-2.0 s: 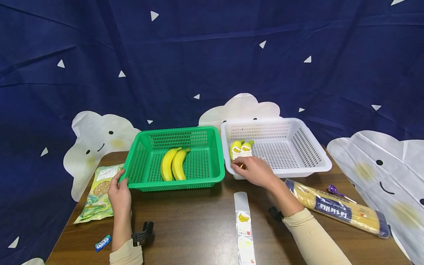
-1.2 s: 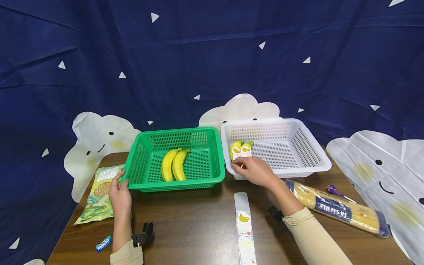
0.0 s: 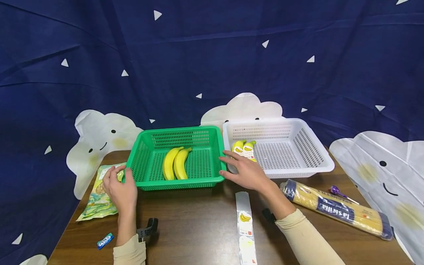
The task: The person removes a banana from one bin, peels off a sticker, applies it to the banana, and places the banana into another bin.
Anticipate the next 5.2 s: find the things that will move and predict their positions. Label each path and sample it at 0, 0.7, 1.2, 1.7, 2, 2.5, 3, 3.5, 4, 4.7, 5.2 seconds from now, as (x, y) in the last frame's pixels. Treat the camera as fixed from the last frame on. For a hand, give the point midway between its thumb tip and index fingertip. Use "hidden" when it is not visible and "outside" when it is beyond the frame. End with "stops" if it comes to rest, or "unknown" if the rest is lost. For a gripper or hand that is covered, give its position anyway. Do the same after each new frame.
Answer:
yellow banana: (179, 163) (179, 163) (179, 163) (182, 164) (184, 161) (187, 145) (190, 152) (199, 187) (212, 223) (216, 229) (218, 229)
left hand: (138, 165) (188, 141) (187, 156) (192, 161) (192, 156) (195, 139) (198, 144) (209, 175) (221, 207) (223, 215) (223, 209)

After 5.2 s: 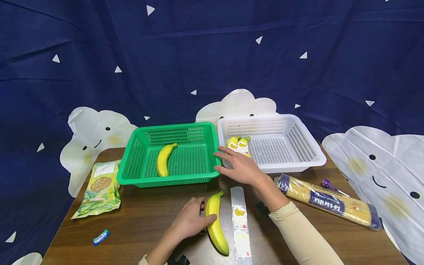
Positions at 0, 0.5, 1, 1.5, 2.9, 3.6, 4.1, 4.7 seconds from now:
white sticker backing strip: (240, 225) (240, 225) (240, 225) (242, 225) (238, 227) (236, 232) (236, 231) (250, 233)
banana picture sticker: (240, 217) (240, 217) (240, 217) (240, 216) (239, 213) (238, 209) (238, 210) (248, 214)
banana picture sticker: (242, 244) (242, 244) (242, 244) (245, 243) (238, 234) (236, 232) (237, 234) (252, 241)
left hand: (218, 204) (218, 204) (219, 204) (220, 205) (222, 202) (241, 201) (239, 202) (231, 198)
right hand: (223, 160) (230, 169) (241, 195) (246, 210) (244, 209) (242, 204) (245, 202) (254, 203)

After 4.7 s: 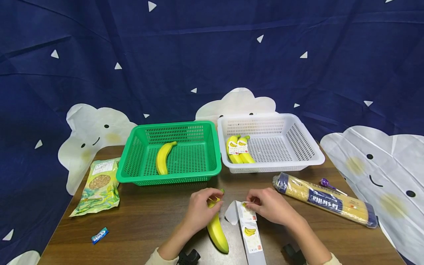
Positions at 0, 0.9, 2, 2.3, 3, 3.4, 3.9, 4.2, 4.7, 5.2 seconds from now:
banana picture sticker: (248, 212) (233, 201) (214, 213) (211, 214) stops
left hand: (231, 196) (221, 197) (217, 205) (215, 206) (215, 206) (220, 204) (222, 209) (222, 210) stops
right hand: (254, 202) (243, 193) (228, 207) (226, 207) (227, 208) (228, 208) (227, 212) (227, 217) stops

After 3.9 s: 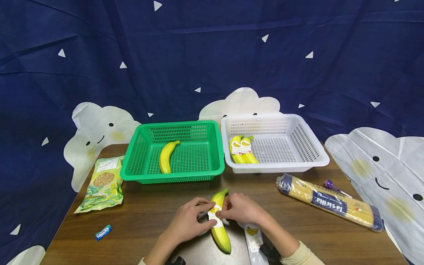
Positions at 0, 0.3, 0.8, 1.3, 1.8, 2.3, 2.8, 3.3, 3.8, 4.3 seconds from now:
yellow banana: (217, 222) (216, 222) (217, 222) (217, 222) (218, 221) (219, 222) (233, 220) (255, 182) (263, 142) (261, 137)
banana picture sticker: (215, 216) (214, 215) (215, 216) (214, 217) (217, 217) (218, 218) (232, 216) (256, 178) (262, 138) (260, 133)
left hand: (224, 209) (224, 210) (225, 212) (225, 212) (223, 181) (236, 165) stops
right hand: (230, 212) (229, 217) (229, 218) (228, 216) (229, 217) (231, 218) (244, 215) (265, 180) (270, 142) (268, 137)

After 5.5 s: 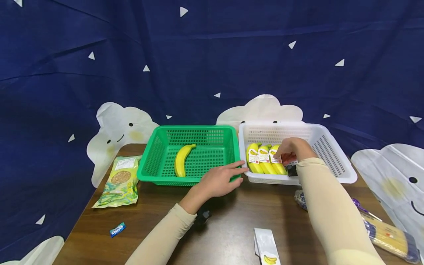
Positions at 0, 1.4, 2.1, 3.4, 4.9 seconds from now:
yellow banana: (180, 159) (180, 159) (180, 159) (183, 157) (216, 184)
left hand: (252, 173) (247, 172) (236, 160) (193, 151) (232, 167)
right hand: (282, 158) (253, 160) stops

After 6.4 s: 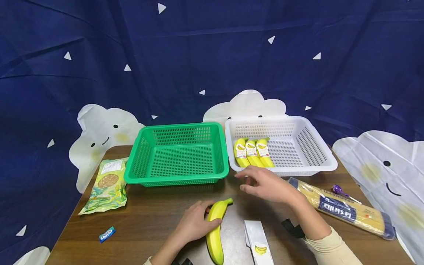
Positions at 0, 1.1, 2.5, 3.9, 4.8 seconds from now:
white sticker backing strip: (258, 243) (244, 231) (226, 226) (193, 221) (194, 244)
banana picture sticker: (262, 255) (244, 231) (229, 216) (217, 221) (216, 223)
left hand: (226, 208) (230, 200) (231, 205) (207, 207) (222, 211)
right hand: (245, 181) (253, 200) (239, 207) (231, 212) (230, 213)

